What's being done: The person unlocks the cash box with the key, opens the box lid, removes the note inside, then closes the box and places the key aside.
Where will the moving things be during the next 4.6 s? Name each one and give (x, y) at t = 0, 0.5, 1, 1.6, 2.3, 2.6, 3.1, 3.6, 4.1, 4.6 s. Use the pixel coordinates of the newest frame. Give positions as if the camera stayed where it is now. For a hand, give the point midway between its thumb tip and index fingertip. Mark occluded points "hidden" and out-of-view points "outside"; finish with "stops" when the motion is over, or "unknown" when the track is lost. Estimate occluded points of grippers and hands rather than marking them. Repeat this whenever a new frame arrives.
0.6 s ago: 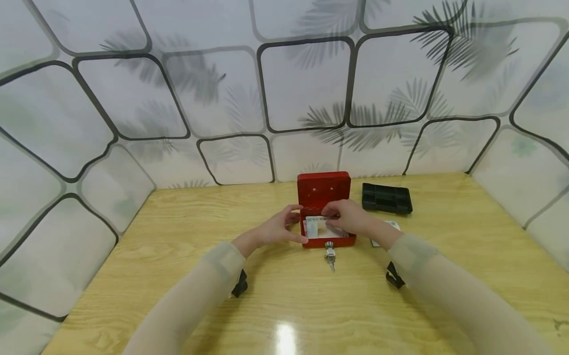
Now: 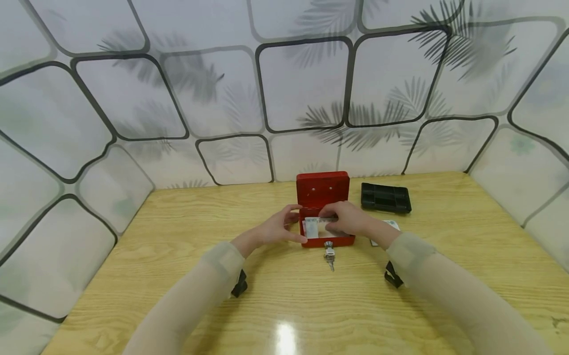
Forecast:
pale pink and brown banknote: (330, 229) (330, 228) (331, 226) (335, 218) (365, 209) (394, 214) (427, 221) (424, 231) stops
right hand: (322, 222) (322, 221) (321, 220) (323, 207) (353, 195) (381, 199) (413, 206) (409, 219) (407, 223) (399, 217)

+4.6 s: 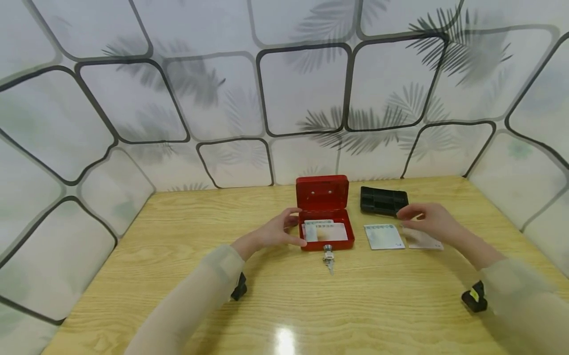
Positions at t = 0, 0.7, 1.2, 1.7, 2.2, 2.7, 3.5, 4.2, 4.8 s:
cream and brown banknote: (331, 232) (331, 232) (331, 232) (330, 232) (330, 231) (331, 230) (338, 217) (391, 218) (444, 223)
right hand: (398, 220) (336, 219) (322, 225) (322, 227) (321, 226) (320, 224) (329, 203) (381, 202) (436, 206)

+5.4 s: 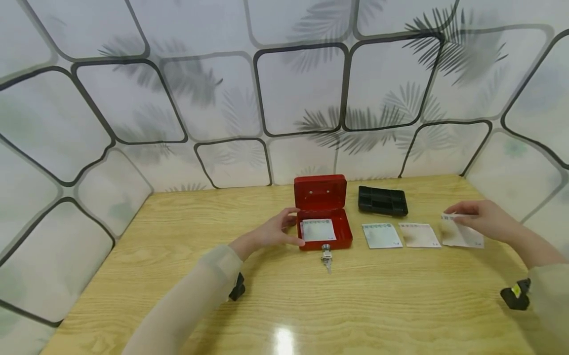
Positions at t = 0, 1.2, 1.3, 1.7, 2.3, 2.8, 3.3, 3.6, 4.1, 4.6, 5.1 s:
right hand: (447, 215) (430, 215) (421, 213) (371, 214) (326, 220) (319, 219) (317, 225) (316, 225) (315, 223) stops

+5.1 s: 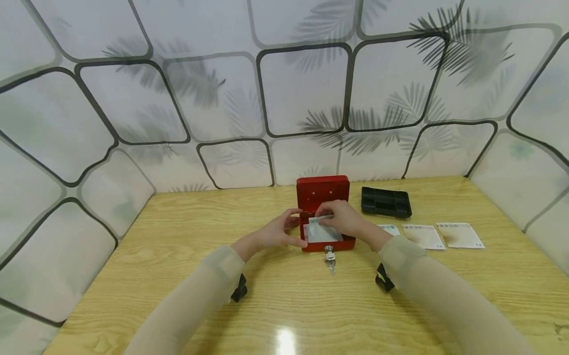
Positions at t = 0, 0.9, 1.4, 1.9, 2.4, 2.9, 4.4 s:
pale green banknote: (325, 229) (335, 212) (365, 227) (386, 258) (385, 268) (386, 270) (380, 270)
right hand: (317, 221) (330, 200) (358, 212) (375, 241) (372, 254) (372, 258) (317, 228)

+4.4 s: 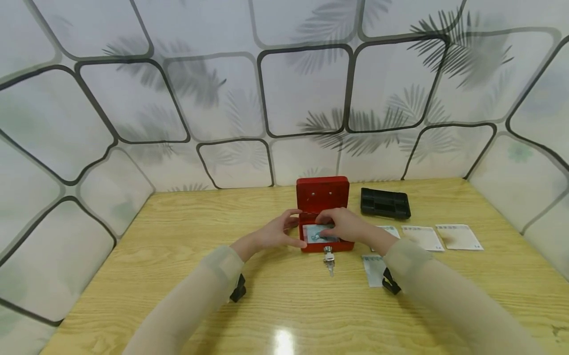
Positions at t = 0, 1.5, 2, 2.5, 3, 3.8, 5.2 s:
teal banknote with cartoon figure: (321, 234) (323, 233) (325, 232) (328, 226) (340, 216) (395, 235) (435, 269)
right hand: (317, 229) (316, 228) (317, 224) (320, 214) (331, 204) (384, 220) (415, 256)

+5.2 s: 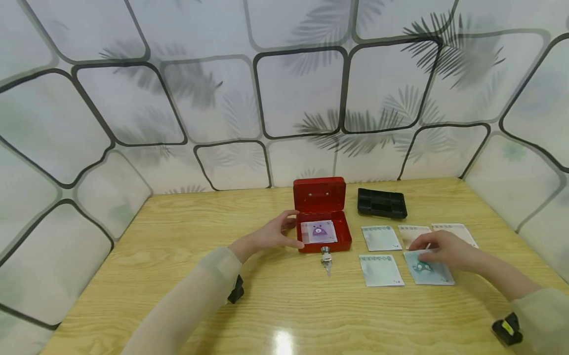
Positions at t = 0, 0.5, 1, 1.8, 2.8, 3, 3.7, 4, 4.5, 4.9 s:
right hand: (411, 256) (413, 258) (404, 246) (328, 224) (316, 230) (318, 230) (319, 228) stops

